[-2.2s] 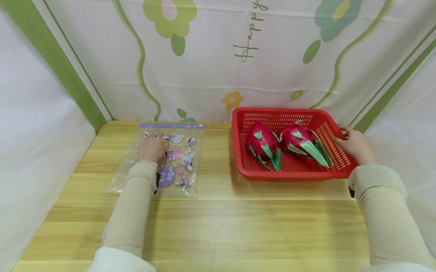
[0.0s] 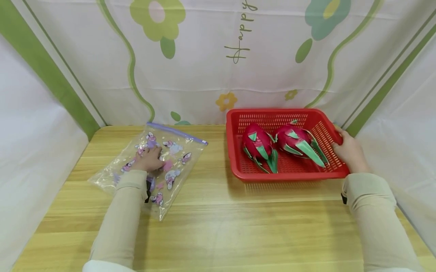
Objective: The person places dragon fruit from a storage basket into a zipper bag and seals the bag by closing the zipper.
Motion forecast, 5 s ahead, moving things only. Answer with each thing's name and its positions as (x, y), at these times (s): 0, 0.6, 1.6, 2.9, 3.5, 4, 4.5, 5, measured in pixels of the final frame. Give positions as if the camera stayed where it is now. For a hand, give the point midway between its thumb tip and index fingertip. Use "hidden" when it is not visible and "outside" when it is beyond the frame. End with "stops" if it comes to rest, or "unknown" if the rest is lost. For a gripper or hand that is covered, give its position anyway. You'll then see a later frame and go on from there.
left hand: (162, 155) (153, 147) (165, 154) (161, 154) (164, 151) (166, 152) (172, 151) (193, 148)

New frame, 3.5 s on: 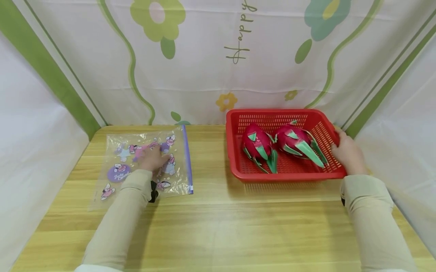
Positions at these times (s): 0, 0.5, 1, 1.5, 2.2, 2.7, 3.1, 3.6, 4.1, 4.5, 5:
clear patterned zipper bag: (146, 162) (146, 161) (154, 158) (155, 159) (156, 158) (159, 154) (158, 151) (159, 150) (161, 147) stops
left hand: (164, 151) (166, 152) (172, 151) (193, 148) (194, 165) (192, 157) (191, 155) (193, 153) (192, 149) stops

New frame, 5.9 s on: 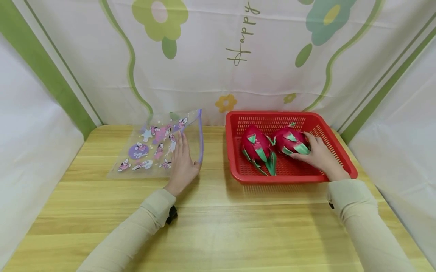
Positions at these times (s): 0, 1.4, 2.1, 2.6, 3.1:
dragon fruit: (293, 143) (292, 143) (296, 138) (303, 125) (301, 107)
right hand: (300, 144) (301, 143) (308, 140) (317, 131) (313, 115)

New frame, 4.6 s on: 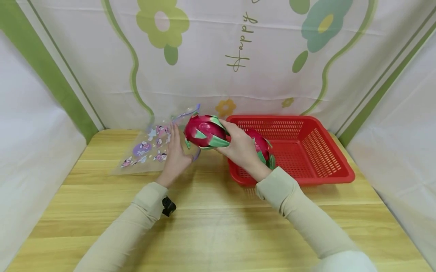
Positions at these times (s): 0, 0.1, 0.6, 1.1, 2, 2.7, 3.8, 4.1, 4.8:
clear patterned zipper bag: (160, 145) (161, 144) (162, 143) (168, 143) (173, 149) stops
dragon fruit: (207, 132) (204, 133) (201, 137) (203, 140) (200, 145) (197, 144) (193, 143) (192, 142) (183, 144)
left hand: (182, 140) (185, 138) (186, 136) (193, 137) (187, 137) (187, 136) (189, 135) (188, 135) (192, 137)
right hand: (215, 133) (213, 134) (209, 137) (207, 141) (206, 148) (207, 145) (207, 143) (208, 145) (204, 146)

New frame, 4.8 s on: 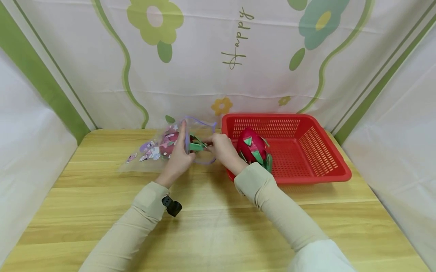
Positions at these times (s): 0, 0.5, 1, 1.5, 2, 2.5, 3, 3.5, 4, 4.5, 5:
left hand: (188, 137) (181, 133) stops
right hand: (200, 146) (200, 150) (208, 148) (240, 140) (251, 143) (252, 145) (254, 147) (255, 147) (255, 151) (256, 146) (257, 147)

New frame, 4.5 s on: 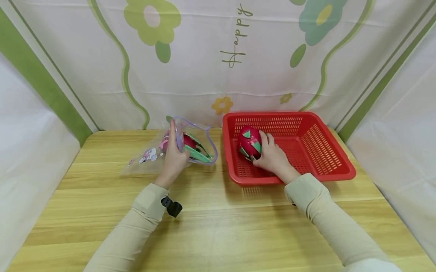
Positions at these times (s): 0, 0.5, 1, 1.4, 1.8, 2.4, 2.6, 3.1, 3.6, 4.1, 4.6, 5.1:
dragon fruit: (252, 144) (253, 143) (254, 144) (253, 144) (255, 142) (256, 143) (258, 143) (264, 137) (265, 126) (253, 121) (224, 129) (209, 141)
right hand: (258, 146) (258, 146) (259, 148) (260, 146) (262, 145) (264, 144) (266, 145) (272, 138) (274, 130) (262, 126) (235, 135) (220, 145)

